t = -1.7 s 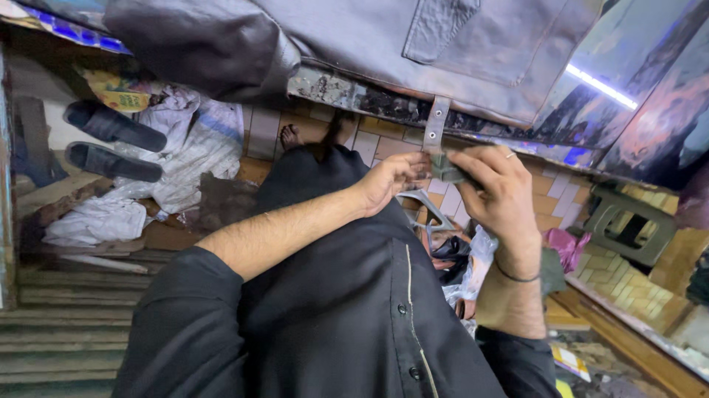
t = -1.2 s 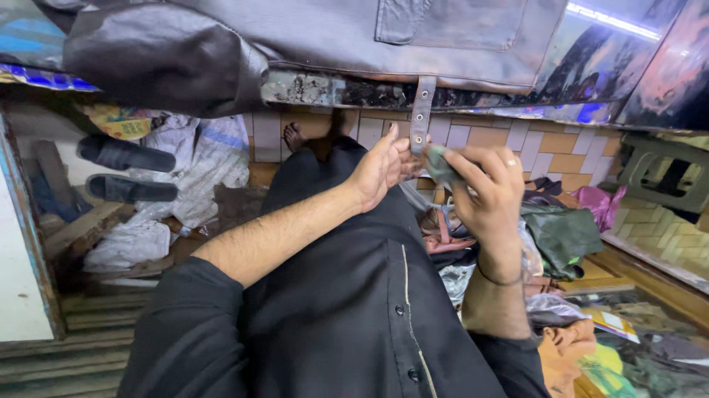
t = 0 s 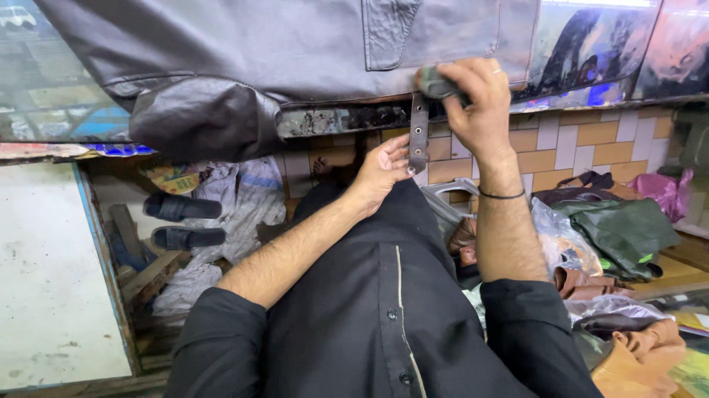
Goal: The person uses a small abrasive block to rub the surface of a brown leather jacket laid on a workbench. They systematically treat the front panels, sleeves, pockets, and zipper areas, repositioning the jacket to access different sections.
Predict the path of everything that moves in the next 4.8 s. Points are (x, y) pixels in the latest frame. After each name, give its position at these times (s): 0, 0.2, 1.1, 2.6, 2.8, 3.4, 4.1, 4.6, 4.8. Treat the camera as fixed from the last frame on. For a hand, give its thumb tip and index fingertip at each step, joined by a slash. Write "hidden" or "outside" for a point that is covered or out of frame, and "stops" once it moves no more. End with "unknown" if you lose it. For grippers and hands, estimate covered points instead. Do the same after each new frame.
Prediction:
brown leather jacket: (299, 46) (300, 47) (265, 12) outside outside (278, 10) (290, 14) (304, 3) (307, 8)
small grey-green abrasive block: (439, 84) (442, 182) (432, 99) outside (443, 6) (416, 37) outside outside outside
left hand: (412, 174)/(413, 139) (405, 183)/(413, 139) (414, 38)/(408, 43) outside outside (401, 60)/(389, 15) (395, 64)/outside (396, 57)/outside (396, 65)/outside
right hand: (447, 99)/(438, 77) (450, 188)/(435, 169) (438, 101)/(454, 83) outside (446, 15)/outside (428, 40)/(422, 11) outside outside outside

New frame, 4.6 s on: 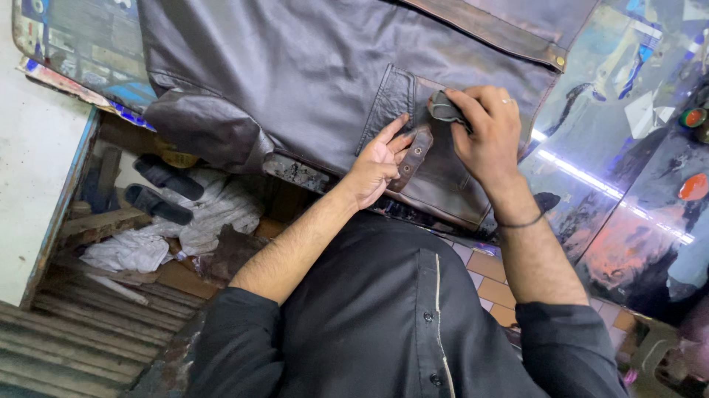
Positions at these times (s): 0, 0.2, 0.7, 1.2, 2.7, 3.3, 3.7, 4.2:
brown leather jacket: (343, 77) (343, 82) (327, 58) (348, 45) (348, 45) (348, 45) (351, 33) (324, 16)
small grey-green abrasive block: (446, 108) (421, 139) (622, 208) outside (600, 282) (596, 243) (469, 195) (380, 135)
left hand: (400, 176)/(406, 117) (397, 182)/(405, 118) (381, 244)/(423, 224) (457, 194)/(478, 175) (464, 185)/(481, 171) outside outside outside
right hand: (452, 122)/(446, 93) (441, 151)/(429, 127) (606, 215)/(632, 208) outside (606, 291)/(615, 276) (584, 245)/(592, 238) (467, 199)/(486, 194) (379, 137)/(396, 136)

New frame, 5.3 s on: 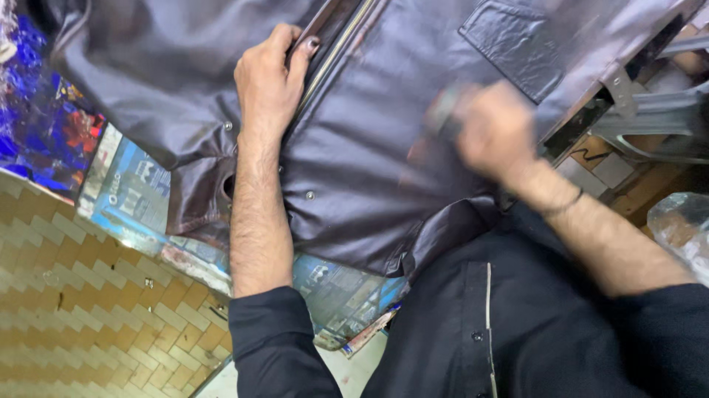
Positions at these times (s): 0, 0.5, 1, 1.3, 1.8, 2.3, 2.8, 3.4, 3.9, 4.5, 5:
brown leather jacket: (343, 94) (341, 81) (343, 80) (341, 79) (361, 84) (376, 63) (393, 48) (408, 28) (403, 21) (380, 45) (406, 25)
small grey-green abrasive block: (448, 111) (376, 173) (394, 47) (487, 39) (393, 10) outside (274, 155) outside (274, 170) (341, 55) outside
left hand: (312, 39)/(303, 38) (316, 33)/(305, 33) (310, 46)/(301, 43) (311, 41)/(301, 37) (271, 98)/(248, 47) (261, 102)/(257, 78) (244, 127)/(226, 102) (249, 120)/(217, 93) (251, 116)/(214, 87) (242, 117)/(201, 91) (253, 113)/(215, 84)
right hand: (428, 192)/(419, 189) (394, 165)/(367, 155) (413, 62)/(428, 23) (467, 69)/(463, 55) (391, 37)/(388, 16) (399, 3)/outside (285, 159)/(269, 139) outside (293, 156)/(273, 157) (342, 53)/(349, 48) outside

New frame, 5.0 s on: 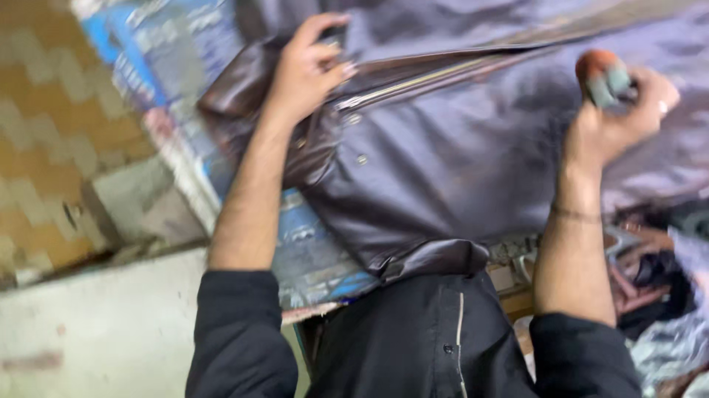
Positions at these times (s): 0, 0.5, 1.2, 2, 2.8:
brown leather jacket: (465, 94) (456, 84) (454, 78) (436, 115) (430, 155)
small grey-green abrasive block: (605, 80) (392, 104) (369, 112) (425, 149) (411, 166)
left hand: (350, 72)/(342, 23) (362, 67)/(357, 24) (358, 71)/(357, 37) (313, 200)/(296, 199) (294, 216)/(266, 188)
right hand: (584, 81)/(608, 79) (382, 111)/(388, 93) (365, 120)/(365, 100) (425, 152)/(432, 126) (420, 160)/(422, 150)

